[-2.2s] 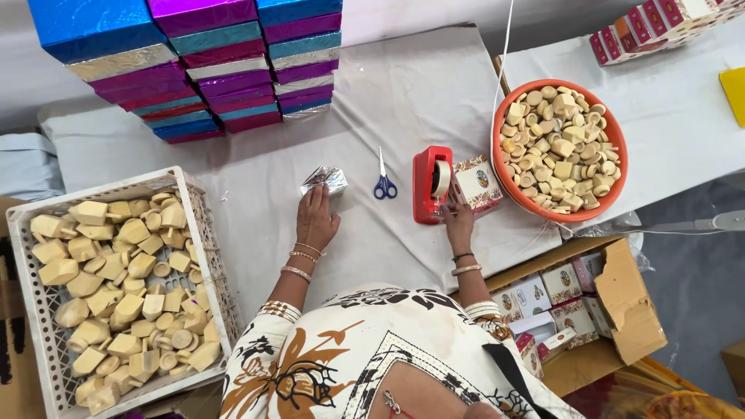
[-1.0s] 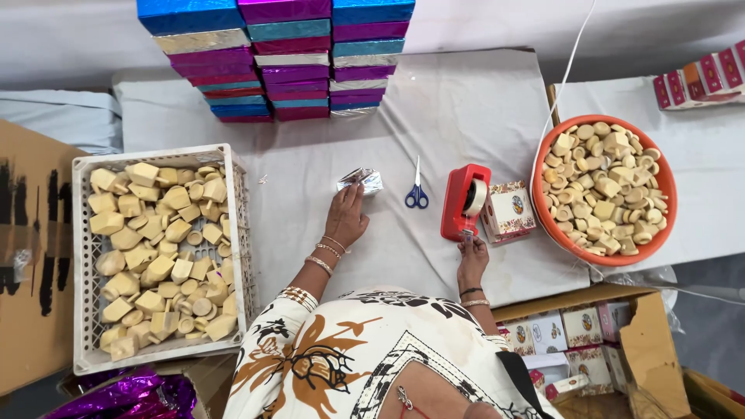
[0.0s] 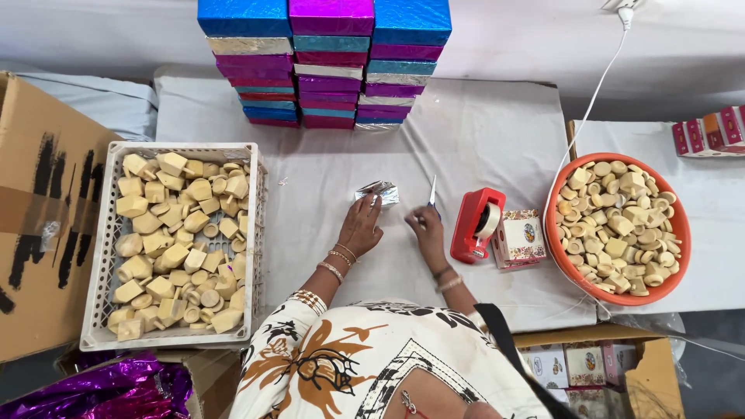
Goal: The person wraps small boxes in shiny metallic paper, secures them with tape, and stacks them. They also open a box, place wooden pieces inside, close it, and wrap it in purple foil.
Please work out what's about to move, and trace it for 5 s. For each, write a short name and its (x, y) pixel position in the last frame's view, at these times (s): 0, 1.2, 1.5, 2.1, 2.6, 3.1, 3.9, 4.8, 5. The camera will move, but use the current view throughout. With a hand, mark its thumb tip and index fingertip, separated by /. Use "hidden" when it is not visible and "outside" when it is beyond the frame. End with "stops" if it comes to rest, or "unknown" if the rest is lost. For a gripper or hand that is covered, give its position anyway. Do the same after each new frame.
left hand: (377, 226)/(379, 197) (379, 223)/(381, 202) (377, 218)/(376, 209) (374, 220)/(378, 204) (371, 189)/(370, 176) (374, 185)/(372, 181) (370, 189)/(375, 187) (373, 201)/(375, 200) (373, 205)/(373, 203)
right hand: (408, 218)/(412, 213) (380, 194)/(385, 192) (379, 195)/(384, 192) (387, 193)/(395, 187) (384, 189)/(389, 172) (385, 185)/(386, 178) (385, 185)/(388, 178) (387, 199)/(387, 195) (392, 205)/(386, 200)

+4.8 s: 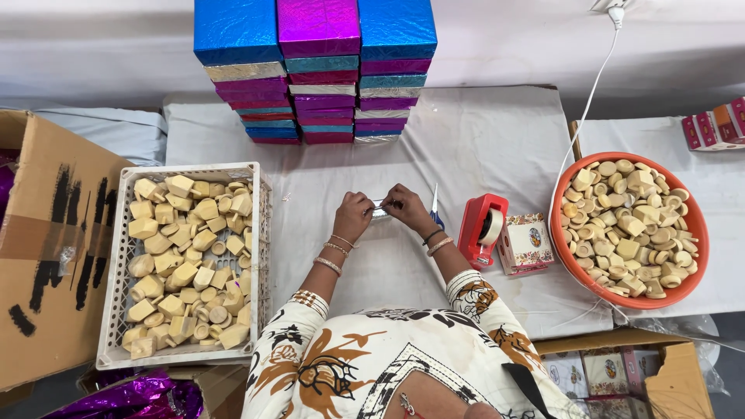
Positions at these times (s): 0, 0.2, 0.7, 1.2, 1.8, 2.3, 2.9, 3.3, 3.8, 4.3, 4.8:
left hand: (371, 210)/(372, 209) (370, 213)/(371, 212) (359, 222)/(363, 210) (369, 224)/(377, 207) (375, 223)/(383, 205) (373, 222)/(382, 207) stops
right hand: (384, 208)/(383, 204) (389, 213)/(383, 208) (397, 217)/(384, 206) (390, 216)/(388, 206) (494, 252)/(498, 247) (494, 254)/(491, 256) (488, 262)/(491, 261) (485, 266)/(486, 265) (478, 266)/(476, 266) (400, 215)/(404, 211) (388, 205)/(392, 205)

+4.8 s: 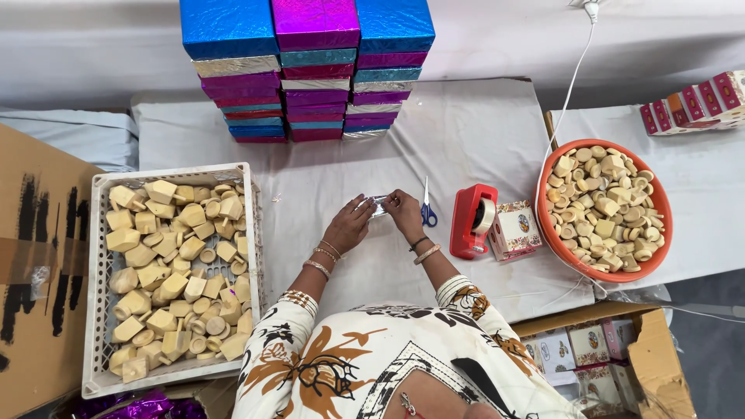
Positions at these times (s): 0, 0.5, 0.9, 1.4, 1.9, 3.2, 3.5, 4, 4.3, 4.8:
small box wrapped in silver foil: (377, 206) (382, 202) (382, 202) (387, 201) (385, 201) (376, 202) (369, 203) (371, 204) (383, 211) (385, 235)
left hand: (365, 222)/(375, 206) (366, 215)/(367, 204) (365, 217)/(365, 206) (366, 216)/(365, 205) (364, 216)/(364, 205) (365, 215)/(362, 205) (366, 216)/(363, 206) (372, 219)/(365, 202) (370, 226)/(367, 214) (366, 241)/(357, 225)
right hand: (384, 201)/(387, 201) (386, 200)/(400, 192) (446, 232)/(450, 230) (482, 241)/(486, 243) (480, 248)/(481, 245) (385, 210)/(387, 210) (372, 200)/(374, 200) (368, 203)/(381, 186) (398, 195)/(403, 191) (394, 239)/(397, 232)

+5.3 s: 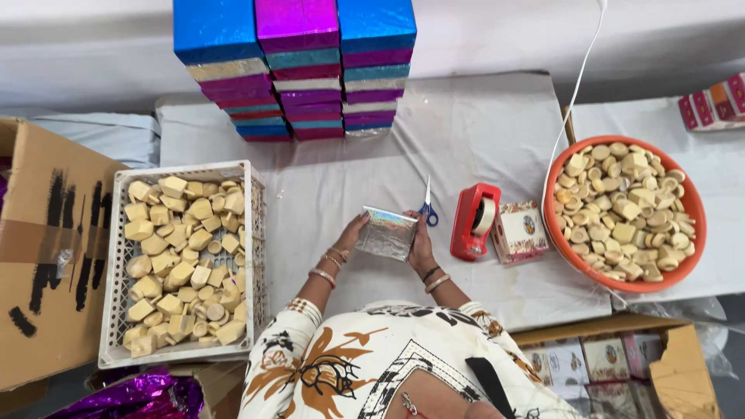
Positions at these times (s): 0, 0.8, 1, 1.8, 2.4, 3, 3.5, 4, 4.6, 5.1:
small box wrapped in silver foil: (387, 234) (375, 194) (374, 152) outside outside stops
floral printed box lid: (523, 230) (523, 230) (523, 230) (523, 230) (523, 230) (523, 230) (541, 220) (499, 204) (370, 220) (386, 202)
left hand: (368, 214)/(377, 214) (354, 181)/(359, 182) (350, 143)/(355, 141) (348, 140)/(350, 141) (348, 217)/(350, 219) (355, 248)/(356, 247) (330, 248)/(331, 246) (348, 248)/(351, 245) (370, 230)/(360, 223) (365, 229)/(349, 215)
right hand: (422, 213)/(404, 213) (408, 171)/(386, 169) (424, 134)/(403, 131) outside (443, 16)/(448, 5) (527, 273)/(542, 274) (544, 223)/(568, 225) (502, 223)/(513, 215) (376, 246)/(393, 207) (391, 220)/(396, 203)

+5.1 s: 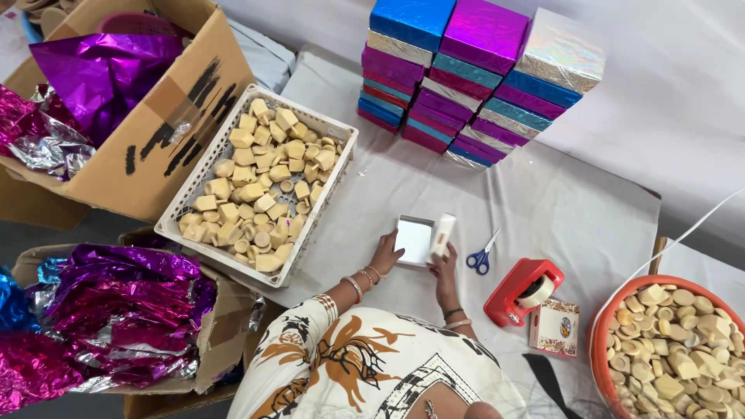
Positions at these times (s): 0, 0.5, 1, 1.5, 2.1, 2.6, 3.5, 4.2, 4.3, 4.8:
floral printed box lid: (442, 236) (460, 252) stops
faceted wooden spinning top: hidden hidden hidden (281, 179) (426, 232) (425, 227) (421, 220) stops
left hand: (405, 248)/(397, 227) (388, 233)/(392, 221) (256, 196)/(260, 182) (274, 190)/(275, 169) (419, 240)/(428, 225) (417, 229)/(426, 226) (314, 189)/(306, 180) (409, 254)/(419, 235) (411, 256)/(423, 239) (405, 262)/(421, 250)
right hand: (436, 254)/(447, 242) (484, 265)/(478, 256) (477, 266)/(484, 259) (460, 281)/(470, 269) (449, 286)/(455, 271) (428, 276)/(426, 265) (432, 279)/(433, 266) (430, 276)/(431, 266) (428, 278)/(430, 267) (423, 280)/(426, 266)

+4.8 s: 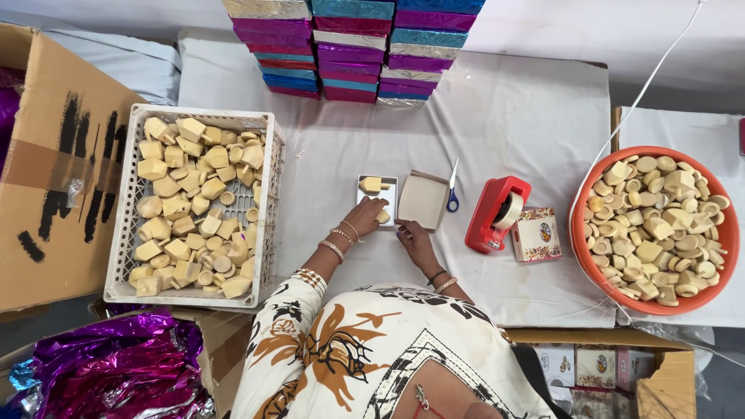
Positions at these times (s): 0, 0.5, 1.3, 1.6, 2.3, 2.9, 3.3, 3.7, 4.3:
faceted wooden spinning top: (382, 216) (376, 215) (365, 213) (365, 213) (365, 213) (365, 213) (365, 213) (365, 213) hidden
small round wooden piece: hidden hidden hidden hidden hidden hidden (212, 245) (304, 213) (377, 211)
left hand: (375, 222)/(387, 204) (376, 224)/(387, 215) (223, 187)/(224, 183) (238, 195)/(242, 184) (244, 248)/(220, 243) (191, 225)/(180, 219) (206, 239)/(211, 235) (305, 215)/(303, 217) (386, 220)/(380, 207)
right hand: (397, 234)/(395, 220) (396, 235)/(393, 217) (409, 224)/(408, 213) (406, 228)/(402, 219) (402, 225)/(400, 215) (405, 223)/(404, 214) (405, 223)/(404, 213) (376, 217)/(366, 207) (392, 213)/(379, 207)

